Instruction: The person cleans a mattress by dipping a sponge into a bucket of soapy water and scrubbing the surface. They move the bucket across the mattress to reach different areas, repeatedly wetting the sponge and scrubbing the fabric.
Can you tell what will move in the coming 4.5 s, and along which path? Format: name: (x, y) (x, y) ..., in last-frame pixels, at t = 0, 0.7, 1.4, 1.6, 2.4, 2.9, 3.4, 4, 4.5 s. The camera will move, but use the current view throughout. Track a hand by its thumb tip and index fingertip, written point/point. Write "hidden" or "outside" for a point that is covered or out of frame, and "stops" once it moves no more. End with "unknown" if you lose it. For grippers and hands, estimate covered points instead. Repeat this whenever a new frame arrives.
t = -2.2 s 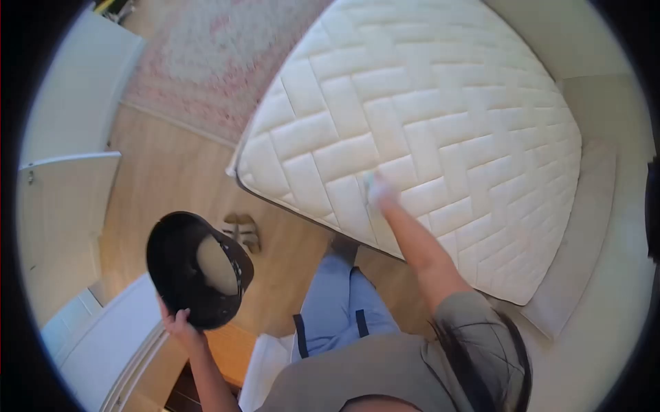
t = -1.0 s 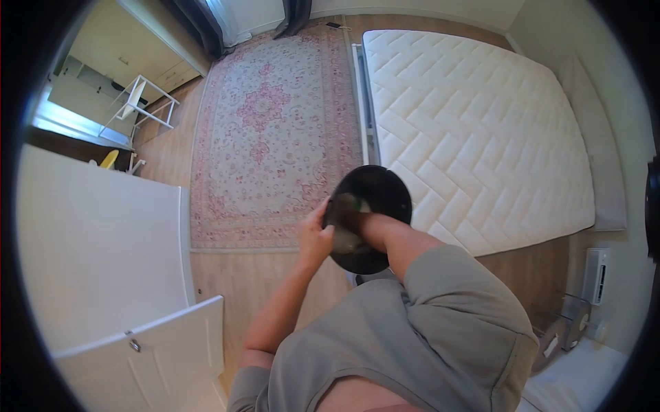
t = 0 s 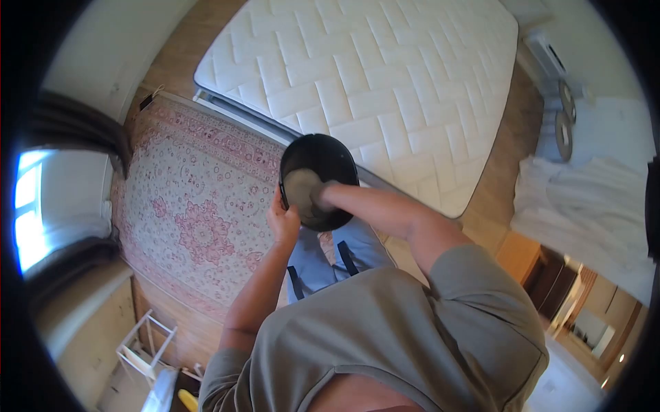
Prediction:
black plastic bucket: (319, 181) (278, 113) outside outside stops
green soapy sponge: (319, 198) (346, 92) (366, 91) (323, 59) (408, 103) (388, 106) (335, 77) (354, 98) (376, 115)
left hand: (295, 204)/(281, 183) (253, 130)/(247, 108) outside outside (298, 83)/(291, 62) (300, 100)/(292, 77) (289, 111)/(277, 87) (291, 109)/(279, 85) (313, 127)/(309, 106)
right hand: (317, 209)/(317, 205) (344, 92)/(342, 86) (372, 84)/(372, 82) (330, 59)/(327, 55) (398, 88)/(395, 88) (382, 101)/(384, 102) (355, 84)/(344, 77) (367, 99)/(355, 90) (393, 121)/(383, 112)

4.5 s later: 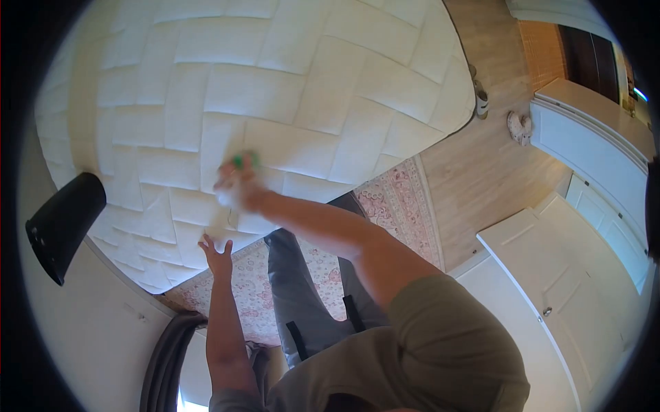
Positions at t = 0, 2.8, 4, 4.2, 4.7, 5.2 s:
black plastic bucket: (64, 221) (101, 275) (96, 273) (95, 272) (104, 277) (104, 277)
green soapy sponge: (236, 173) (215, 188) (100, 275) (100, 289) (167, 260) (165, 243)
left hand: (228, 240)/(202, 231) (96, 313)/(84, 307) (107, 318)/(97, 309) (106, 319)/(98, 308) (125, 311)/(127, 301) (188, 271)/(167, 278)
right hand: (257, 139)/(236, 153) (206, 184)/(204, 172) (110, 287)/(108, 275) (105, 298)/(104, 285) (169, 264)/(159, 249) (179, 212)/(167, 218)

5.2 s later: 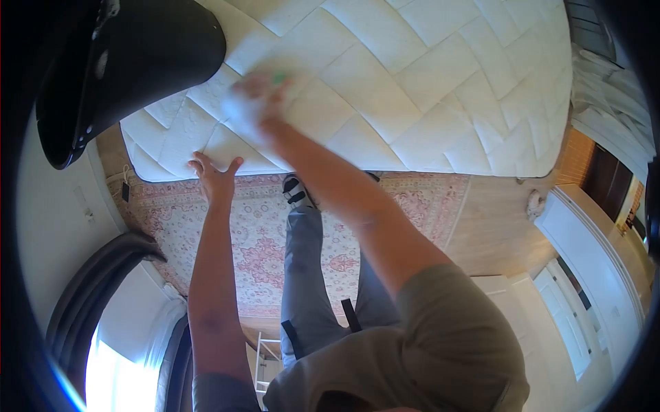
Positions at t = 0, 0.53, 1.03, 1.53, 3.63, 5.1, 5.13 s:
green soapy sponge: (256, 95) (320, 91) (402, 114) (476, 137) outside outside outside
left hand: (240, 159)/(193, 153) (242, 157)/(195, 153) (241, 156)/(195, 151) (242, 156)/(195, 151) (239, 151)/(195, 130) stops
right hand: (327, 71)/(297, 66) (336, 82)/(324, 74) (410, 107)/(405, 95) (477, 125)/(479, 124) outside outside outside

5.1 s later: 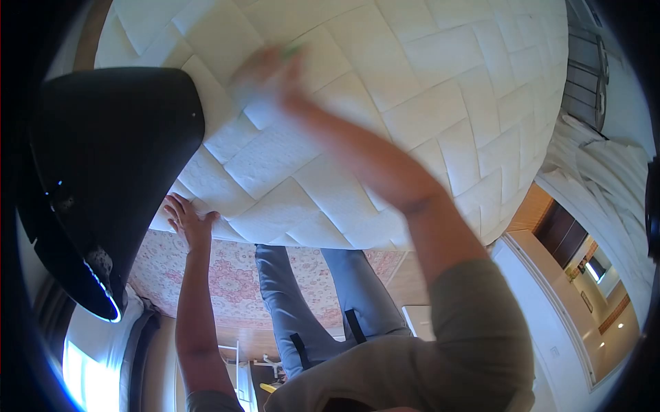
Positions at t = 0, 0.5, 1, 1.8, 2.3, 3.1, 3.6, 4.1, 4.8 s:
black plastic bucket: (106, 173) (106, 173) (106, 173) (104, 163) (94, 180) (243, 375) (236, 368) (136, 302) (108, 113)
green soapy sponge: (268, 72) (467, 70) (502, 134) (435, 66) (465, 224) (335, 294) (241, 327) (330, 400) (330, 180)
left hand: (213, 214)/(175, 193) (212, 215)/(173, 193) (189, 224)/(159, 209) (74, 269)/(54, 256) (92, 262)/(79, 243) (221, 387)/(214, 380) (203, 375)/(192, 366) (113, 351)/(94, 330) (42, 252)/(32, 234)
right hand: (300, 53)/(261, 59) (466, 54)/(456, 49) (498, 105)/(495, 100) (436, 70)/(443, 61) (463, 224)/(467, 210) (233, 328)/(235, 316) (237, 336)/(240, 325) (324, 406)/(330, 392) (312, 184)/(317, 170)

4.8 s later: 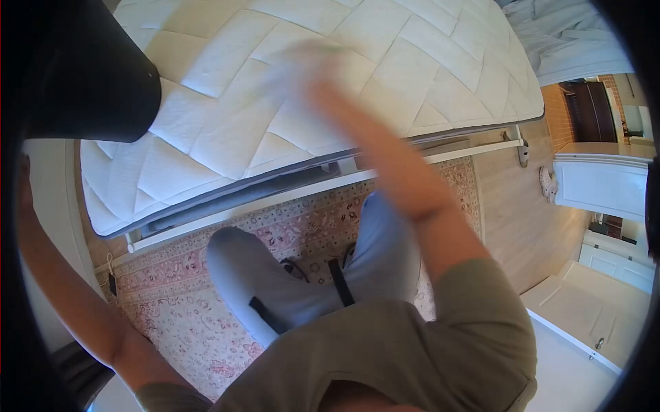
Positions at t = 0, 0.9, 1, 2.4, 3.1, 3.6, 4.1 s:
green soapy sponge: (301, 68) (361, 96) (213, 140) (506, 104) (537, 107) (507, 81) (490, 78)
right hand: (281, 77)/(283, 70) (336, 89)/(332, 90) (210, 135)/(212, 118) (484, 99)/(493, 94) (516, 88)/(524, 87) (495, 74)/(501, 68) (480, 76)/(490, 66)

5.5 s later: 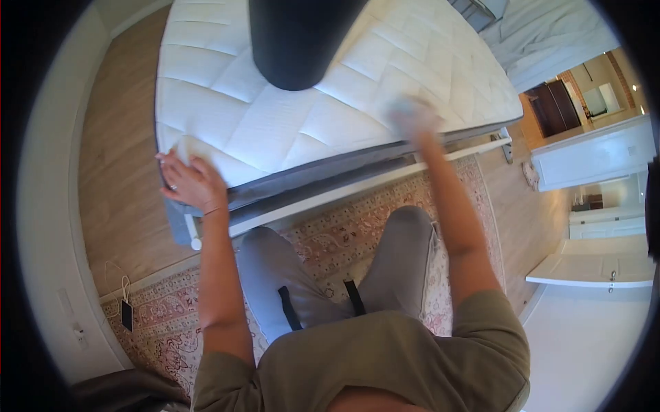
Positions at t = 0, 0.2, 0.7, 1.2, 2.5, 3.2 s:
black plastic bucket: (301, 33) (301, 33) (301, 33) outside hidden hidden
green soapy sponge: (409, 113) (376, 108) (452, 106) (372, 111) hidden hidden
left hand: (189, 156)/(156, 154) (189, 158)/(158, 154) (183, 150)/(151, 155) outside unknown
right hand: (388, 113)/(392, 111) (355, 115)/(362, 102) (430, 97)/(438, 97) (374, 101)/(364, 104) (46, 152)/(58, 146) unknown

